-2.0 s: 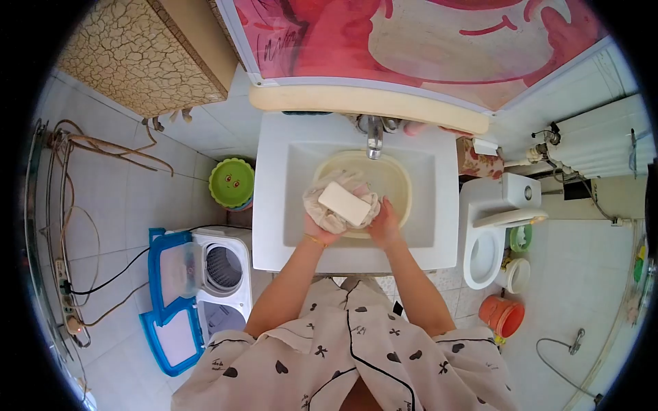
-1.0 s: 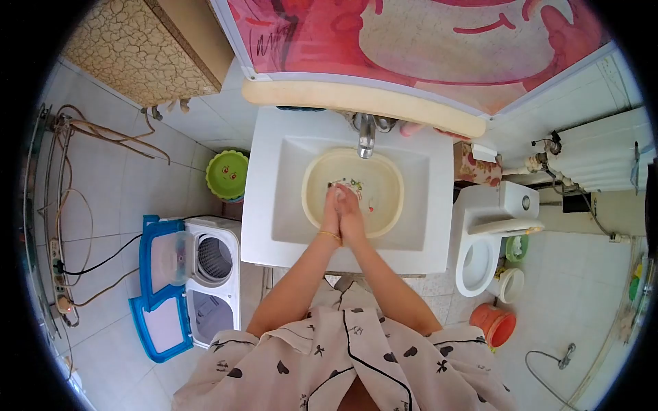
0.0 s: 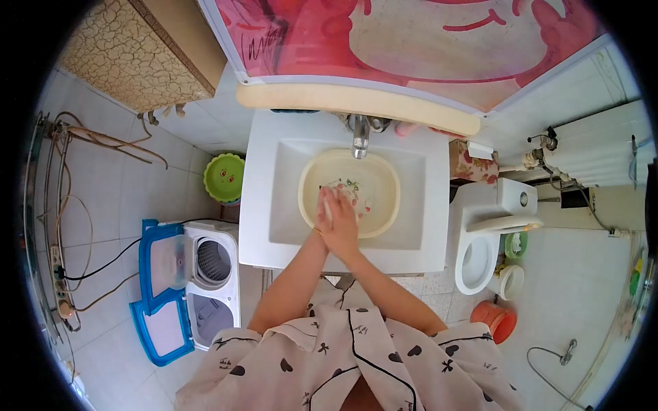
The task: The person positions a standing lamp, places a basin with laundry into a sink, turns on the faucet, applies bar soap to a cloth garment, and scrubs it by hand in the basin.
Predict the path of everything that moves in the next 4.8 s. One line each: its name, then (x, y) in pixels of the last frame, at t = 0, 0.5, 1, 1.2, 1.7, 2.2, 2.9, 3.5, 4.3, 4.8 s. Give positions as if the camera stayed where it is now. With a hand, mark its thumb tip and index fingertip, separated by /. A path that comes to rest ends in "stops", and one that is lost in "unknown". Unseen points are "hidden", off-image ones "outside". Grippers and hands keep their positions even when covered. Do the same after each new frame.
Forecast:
cream cloth garment: (329, 209) (333, 204) (328, 203) (359, 199) (354, 200) (366, 206) (331, 204) (325, 201) (333, 199) (328, 205)
left hand: (329, 194)/(346, 187) (331, 194)/(347, 190) (327, 196)/(341, 190) (349, 195)/(359, 189) (343, 191)/(358, 184) (351, 194)/(363, 189) (317, 192)/(335, 186) (319, 197)/(335, 188) (302, 192)/(314, 175) (311, 194)/(327, 181)
right hand: (341, 195)/(346, 179) (336, 207)/(340, 191) (339, 203)/(341, 188) (353, 185)/(349, 178) (349, 191)/(352, 177) (352, 189)/(354, 172) (324, 226)/(329, 204) (322, 220)/(326, 201) (364, 205)/(365, 205) (346, 204)/(348, 188)

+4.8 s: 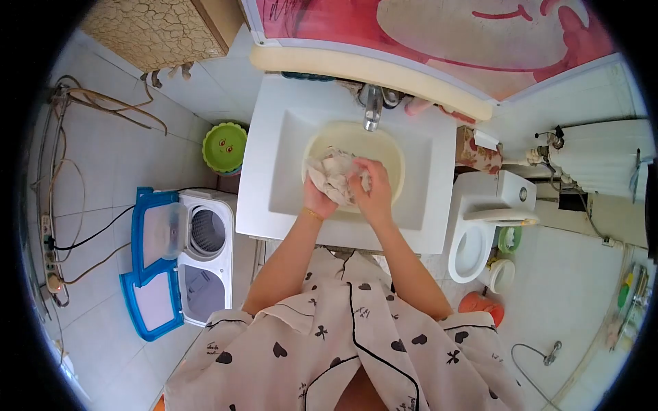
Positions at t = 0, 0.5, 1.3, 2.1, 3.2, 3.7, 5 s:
white bar of soap: hidden hidden hidden hidden (336, 158) (357, 158) (367, 165)
cream cloth garment: (335, 176) (336, 184) (356, 184) (335, 174) (340, 181) (351, 182) (346, 177)
left hand: (318, 163)/(335, 152) (336, 166)/(353, 162) (347, 165)/(358, 160) (340, 167)/(357, 157) (335, 161)/(354, 161) (343, 163)/(357, 160) (347, 171)/(345, 161)
right hand: (354, 175)/(357, 160) (329, 191)/(335, 169) (361, 160)/(361, 149) (331, 176)/(337, 157) (349, 186)/(350, 162) (364, 164)/(365, 153) (350, 166)/(347, 165)

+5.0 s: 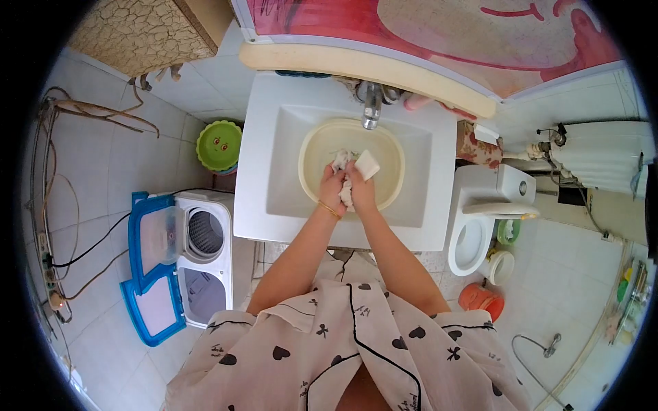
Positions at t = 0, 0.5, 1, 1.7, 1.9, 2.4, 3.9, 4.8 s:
white bar of soap: (366, 164) (399, 162) (368, 176) hidden hidden hidden hidden hidden
cream cloth garment: (344, 177) (349, 175) (329, 180) hidden hidden hidden (349, 178) (353, 176)
left hand: (346, 171)/(343, 160) (330, 158)/(347, 153) (323, 168)/(331, 162) (329, 172)/(346, 163) (338, 176)/(352, 168) (330, 172)/(345, 166) (344, 162)/(355, 162) (351, 160)/(363, 164)
right hand: (349, 165)/(345, 164) (382, 154)/(373, 152) (351, 173)/(354, 163) (275, 64)/(280, 76) (279, 55)/(280, 65) (274, 62)/(278, 70) (356, 151)/(357, 160) (355, 147)/(351, 154)

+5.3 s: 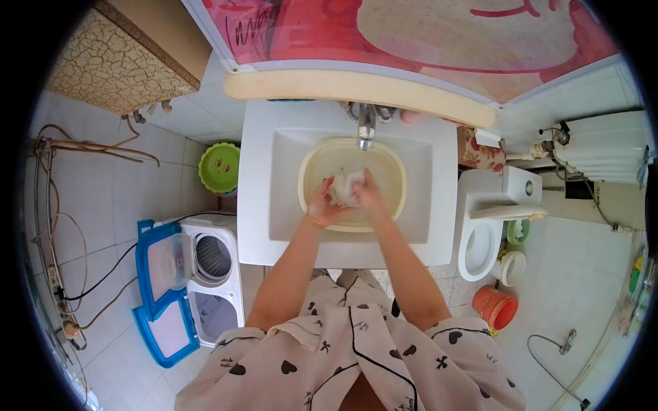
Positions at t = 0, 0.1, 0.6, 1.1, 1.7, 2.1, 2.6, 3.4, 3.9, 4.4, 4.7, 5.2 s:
cream cloth garment: (347, 189) (327, 199) (330, 201) (327, 199) (360, 189) (358, 191) (351, 196) (367, 188) (350, 189) (363, 185) (336, 194) (333, 198)
left hand: (331, 180)/(338, 179) (332, 178)/(341, 176) (328, 178)/(340, 179) (328, 176)/(338, 179) (341, 198)/(340, 193) (330, 192)/(322, 188) (340, 192)/(334, 181) (316, 177)/(324, 177) (313, 166)/(327, 167) (330, 196)/(323, 184) (334, 173)/(347, 176) (339, 172)/(349, 176)
right hand: (351, 185)/(352, 173) (323, 203)/(330, 189) (324, 204)/(334, 202) (323, 198)/(333, 197) (383, 170)/(374, 170) (390, 190)/(392, 178) (368, 204)/(368, 196) (423, 169)/(413, 168) (377, 208)/(381, 184) (390, 190)/(385, 170) (340, 198)/(340, 178) (330, 192)/(336, 193)

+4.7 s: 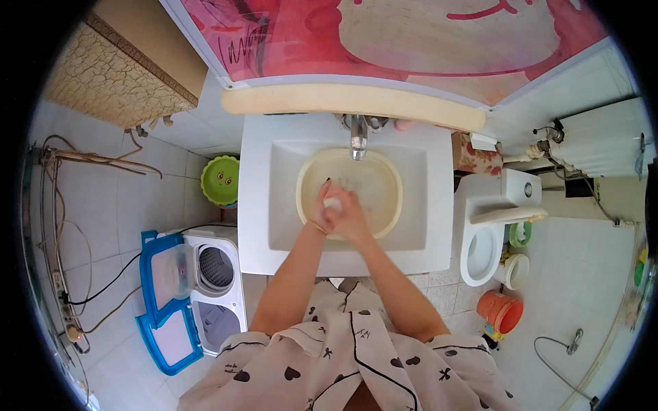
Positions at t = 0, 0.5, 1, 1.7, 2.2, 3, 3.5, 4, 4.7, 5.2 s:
cream cloth garment: (332, 203) (330, 207) (334, 203) (339, 197) (331, 195) (342, 200) (332, 200) (334, 201) (343, 196) (352, 196)
left hand: (330, 183)/(343, 185) (335, 182)/(345, 186) (337, 186)/(345, 186) (336, 184)/(346, 187) (332, 181)/(339, 184) (336, 181)/(347, 184) (330, 188)/(341, 186) (330, 184)/(339, 189) (337, 198)/(334, 168) (317, 202)/(317, 177)
right hand: (336, 207)/(335, 188) (327, 201)/(333, 202) (338, 189)/(341, 196) (340, 188)/(343, 193) (323, 198)/(328, 201) (340, 188)/(343, 194) (324, 202)/(330, 204) (329, 200)/(337, 201) (355, 209)/(354, 200) (399, 182)/(391, 172)

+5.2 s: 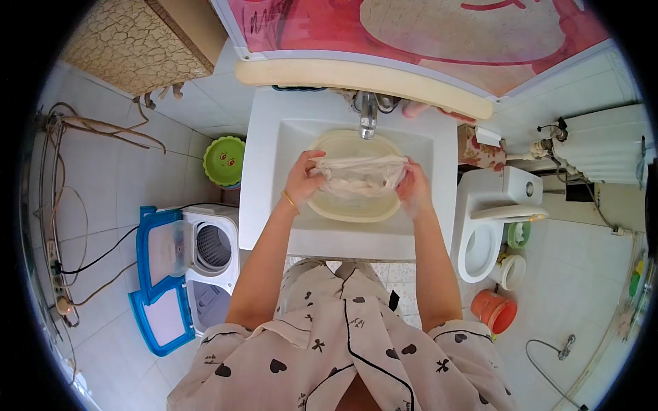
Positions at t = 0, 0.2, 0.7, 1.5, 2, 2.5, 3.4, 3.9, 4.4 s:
cream cloth garment: (359, 175) (360, 176) (355, 180) (361, 184) (366, 192) (352, 183) (353, 190) (340, 178) hidden
left hand: (322, 179)/(325, 154) (317, 175)/(322, 159) (313, 154)/(328, 158) (326, 184)/(334, 163) (346, 167)/(358, 172) (338, 151)/(357, 157) (353, 172)/(351, 177) (338, 170)/(347, 177) (355, 180)/(358, 185)
right hand: (406, 163)/(398, 153) (413, 160)/(403, 153) (396, 176)/(397, 170) (404, 162)/(393, 161) (382, 165)/(369, 160) (367, 178)/(354, 180) (355, 165)/(361, 176) (336, 175)/(344, 185) (350, 163)/(361, 167)

